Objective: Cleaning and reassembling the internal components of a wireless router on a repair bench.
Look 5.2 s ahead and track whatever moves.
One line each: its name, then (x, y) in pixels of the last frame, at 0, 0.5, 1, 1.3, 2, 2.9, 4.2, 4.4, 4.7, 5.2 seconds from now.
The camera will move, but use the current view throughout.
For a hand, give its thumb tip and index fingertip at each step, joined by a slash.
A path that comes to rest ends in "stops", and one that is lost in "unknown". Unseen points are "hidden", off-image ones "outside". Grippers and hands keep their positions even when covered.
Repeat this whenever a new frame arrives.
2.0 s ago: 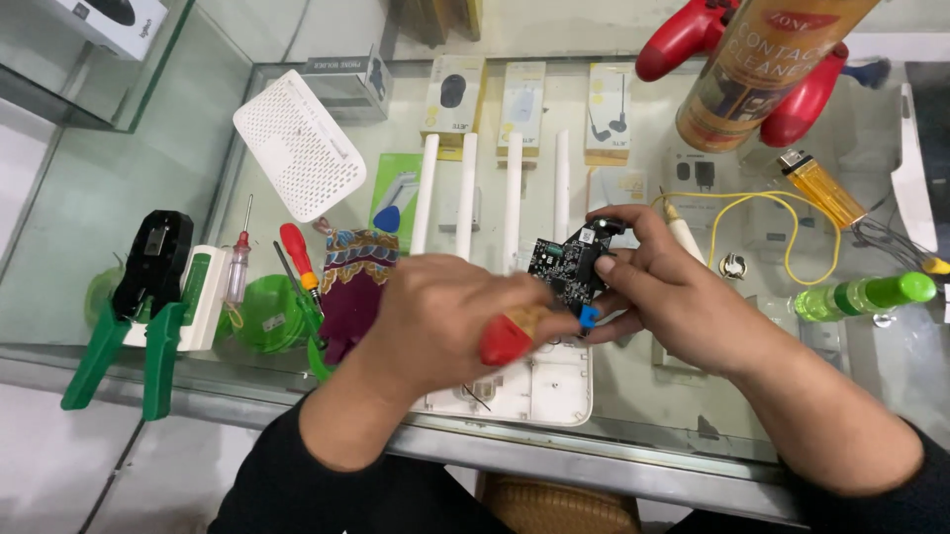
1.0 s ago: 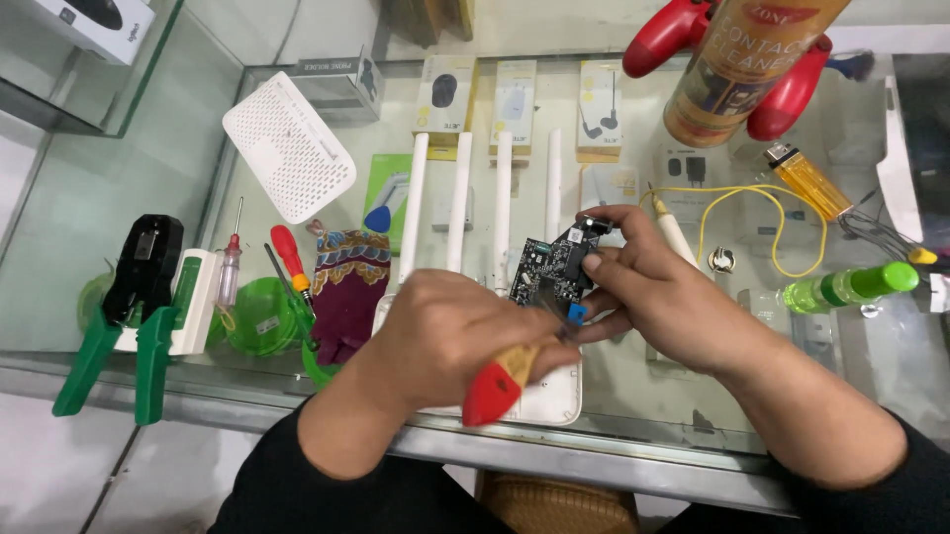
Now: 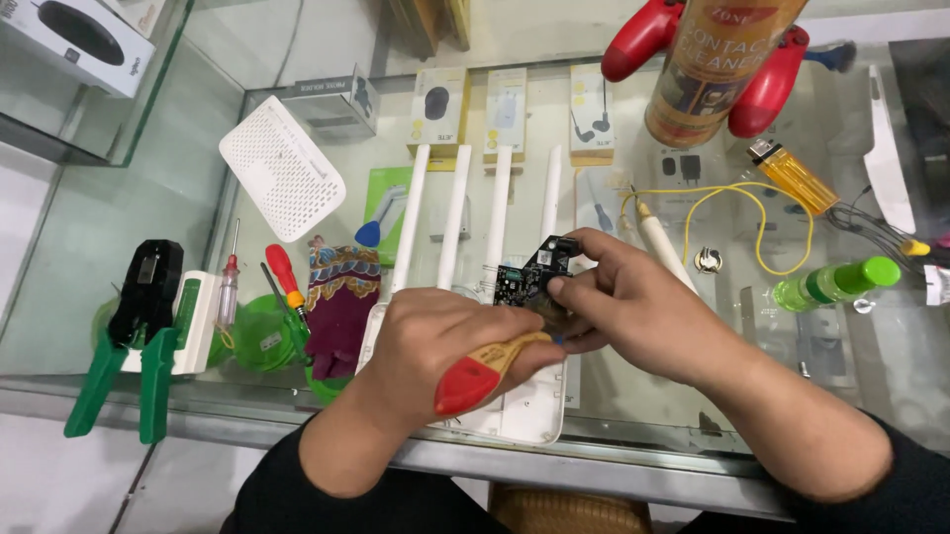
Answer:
wooden paintbrush with red handle tip: (499, 356) (491, 346) (438, 322) (435, 367) (438, 335) (430, 307) (441, 346) (394, 340) (354, 333) (397, 287)
black router circuit board: (534, 285) (532, 288) (534, 297) (539, 293) (536, 305) (529, 317) (540, 316) (523, 319) (524, 323) (511, 326)
left hand: (547, 346)/(528, 325) (540, 336)/(509, 325) (481, 310)/(487, 318) (473, 349)/(476, 363) (495, 313)/(477, 302) (499, 294)/(509, 290) (504, 316)/(533, 310) (461, 297)/(486, 323) (433, 302)/(457, 329) (440, 292)/(464, 256)
right hand: (550, 283)/(561, 281) (551, 285)/(554, 278) (560, 282)/(552, 263) (567, 277)/(556, 254) (557, 289)/(553, 286) (554, 297)/(530, 275) (548, 302)/(544, 287) (548, 309)/(540, 291) (547, 316)/(541, 304) (538, 329)/(513, 296)

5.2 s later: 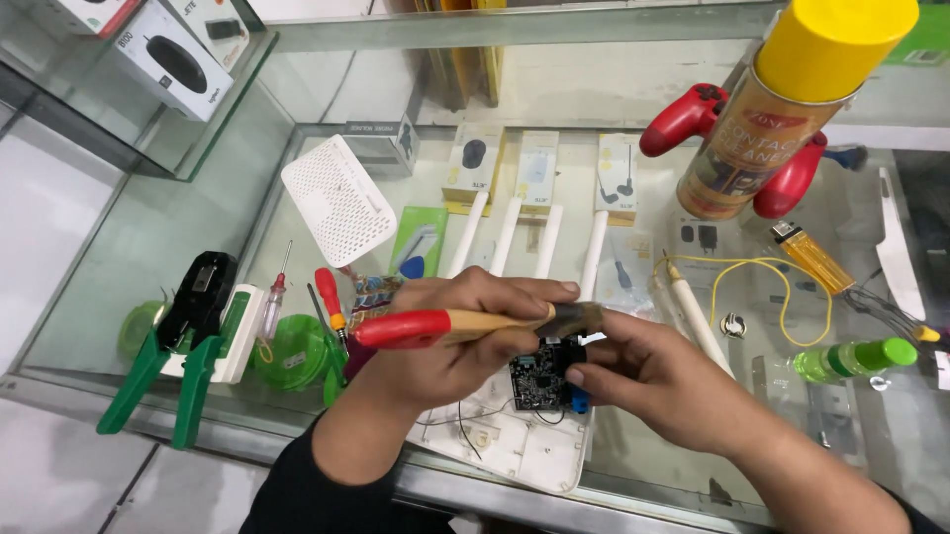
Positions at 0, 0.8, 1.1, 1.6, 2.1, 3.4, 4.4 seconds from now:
wooden paintbrush with red handle tip: (478, 322) (481, 332) (496, 328) (541, 366) (513, 322) (367, 255) (489, 508)
black router circuit board: (546, 369) (553, 366) (562, 351) (569, 334) (564, 339) (565, 340) (561, 356)
left hand: (520, 330)/(535, 301) (546, 346)/(544, 321) (555, 309)/(544, 309) (606, 358)/(532, 363) (571, 318)/(514, 335) (402, 257)/(387, 201) (507, 483)/(530, 465)
right hand: (572, 375)/(551, 342) (576, 368)/(555, 333) (590, 337)/(582, 320) (583, 338)/(574, 319) (585, 326)/(581, 313) (590, 324)/(594, 305) (584, 348)/(567, 288)

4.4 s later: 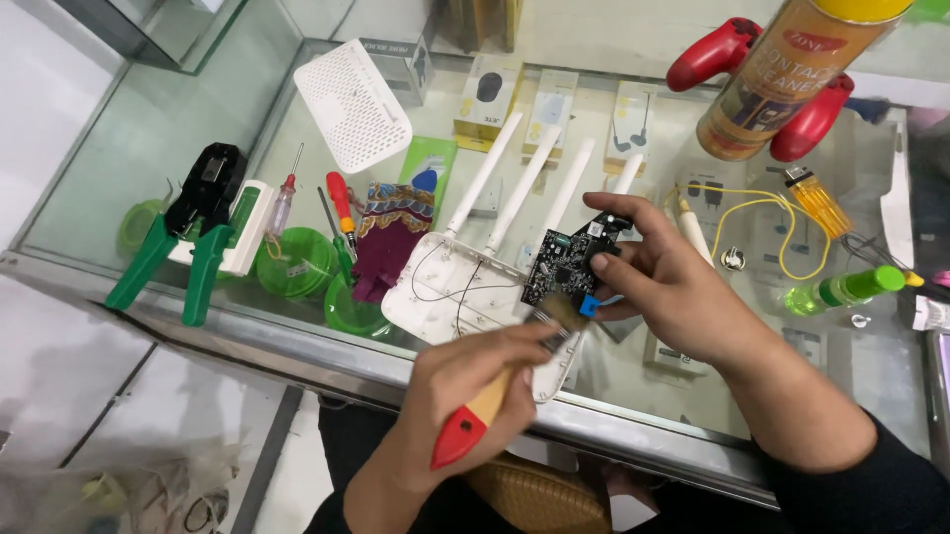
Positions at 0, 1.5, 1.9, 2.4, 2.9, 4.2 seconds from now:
wooden paintbrush with red handle tip: (497, 386) (524, 383) (491, 358) (502, 359) (476, 349) (372, 344)
left hand: (515, 367)/(539, 350) (538, 340)/(551, 324) (529, 327)/(543, 316) (522, 317)/(530, 307) (515, 334)/(531, 327) (381, 331)/(400, 314)
right hand: (596, 261)/(584, 205) (589, 271)/(589, 230) (584, 277)/(580, 235) (593, 271)/(588, 230) (605, 250)/(598, 208) (606, 249)/(595, 212)

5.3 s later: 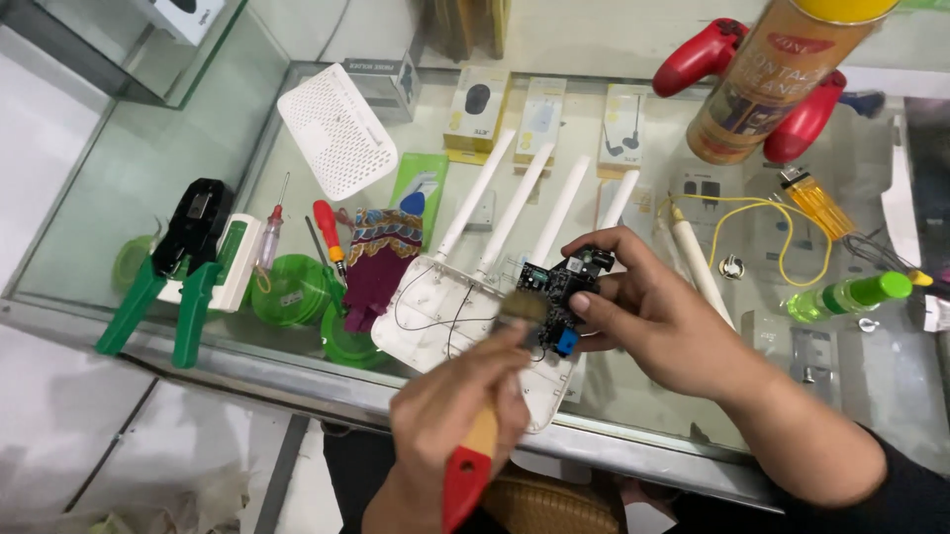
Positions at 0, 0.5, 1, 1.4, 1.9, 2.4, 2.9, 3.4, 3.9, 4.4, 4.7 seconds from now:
wooden paintbrush with red handle tip: (487, 412) (517, 416) (518, 410) (477, 400) (494, 402) (475, 386) (505, 401) (422, 313) (454, 262) (537, 275) (497, 276)
black router circuit board: (558, 300) (550, 305) (549, 298) (558, 296) (553, 296) (557, 302) (547, 298) (540, 309) (538, 313) (538, 326) (534, 323)
left hand: (527, 374)/(536, 364) (543, 389)/(558, 385) (532, 367)/(541, 368) (521, 360)/(527, 349) (508, 359)/(523, 350) (513, 351)/(523, 339) (547, 370)/(557, 354) (446, 308)/(425, 277) (487, 281)/(495, 263) (559, 301)/(556, 260) (532, 290)/(530, 277)
right hand: (579, 299)/(567, 261) (585, 289)/(569, 259) (577, 303)/(570, 263) (582, 295)/(571, 257) (581, 299)/(571, 258) (569, 315)/(558, 264) (579, 323)/(553, 259) (572, 317)/(575, 258) (561, 324)/(551, 291) stops

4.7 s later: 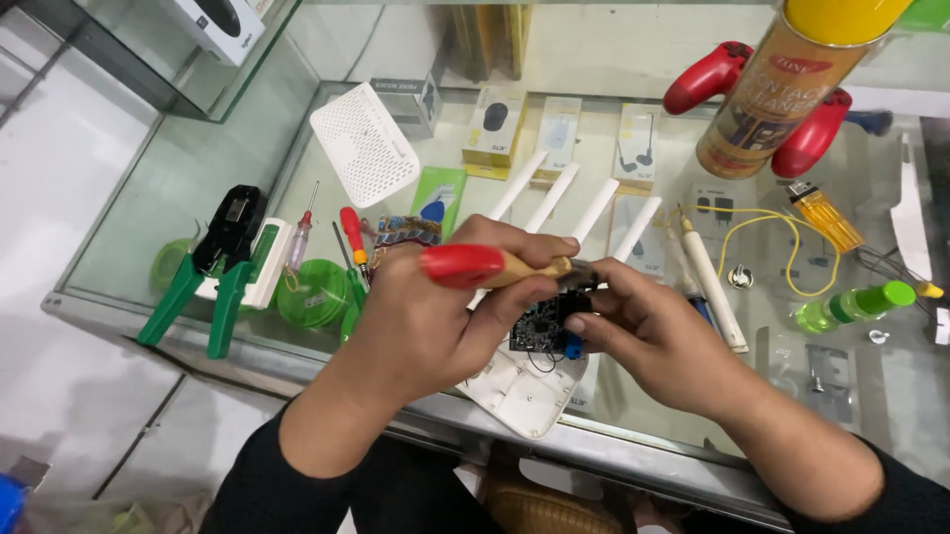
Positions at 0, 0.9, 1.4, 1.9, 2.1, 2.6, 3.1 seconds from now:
wooden paintbrush with red handle tip: (512, 268) (517, 405) (455, 358) (421, 323) (443, 346) (442, 363) (384, 389)
black router circuit board: (546, 323) (561, 298) (566, 289) (570, 301) (555, 307) (541, 372) (529, 374)
left hand: (544, 281)/(543, 271) (557, 391)/(547, 369) (481, 362)/(483, 347) (433, 338)/(450, 331) (438, 360)/(458, 309) (416, 370)/(450, 342) (402, 382)/(417, 347)
right hand: (576, 319)/(567, 290) (594, 289)/(586, 272) (600, 280)/(597, 251) (611, 290)/(597, 239) (590, 317)/(580, 284) (578, 393)/(549, 392) (602, 360)/(555, 350)

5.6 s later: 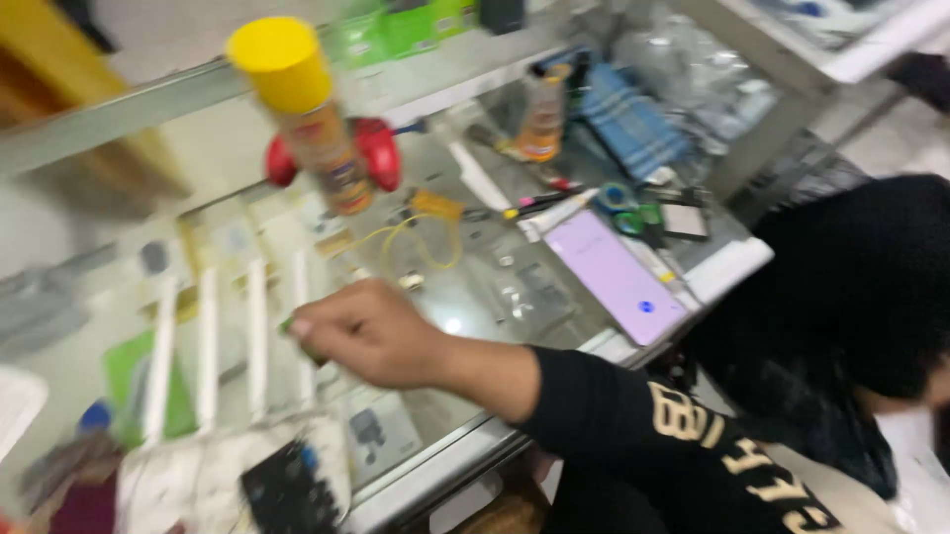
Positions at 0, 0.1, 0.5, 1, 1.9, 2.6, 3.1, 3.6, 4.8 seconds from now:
small green bottle: (301, 337) (301, 353) (291, 414) (265, 514) (263, 446) (265, 481) (314, 273) (446, 171) (425, 208)
right hand: (294, 328)/(328, 359) (280, 339)/(326, 371) (277, 455)/(263, 428) (255, 525)/outside (254, 465)/(221, 470) (256, 491)/(222, 502) (301, 262)/(274, 224) (444, 163)/(442, 111) (398, 232)/(400, 230)

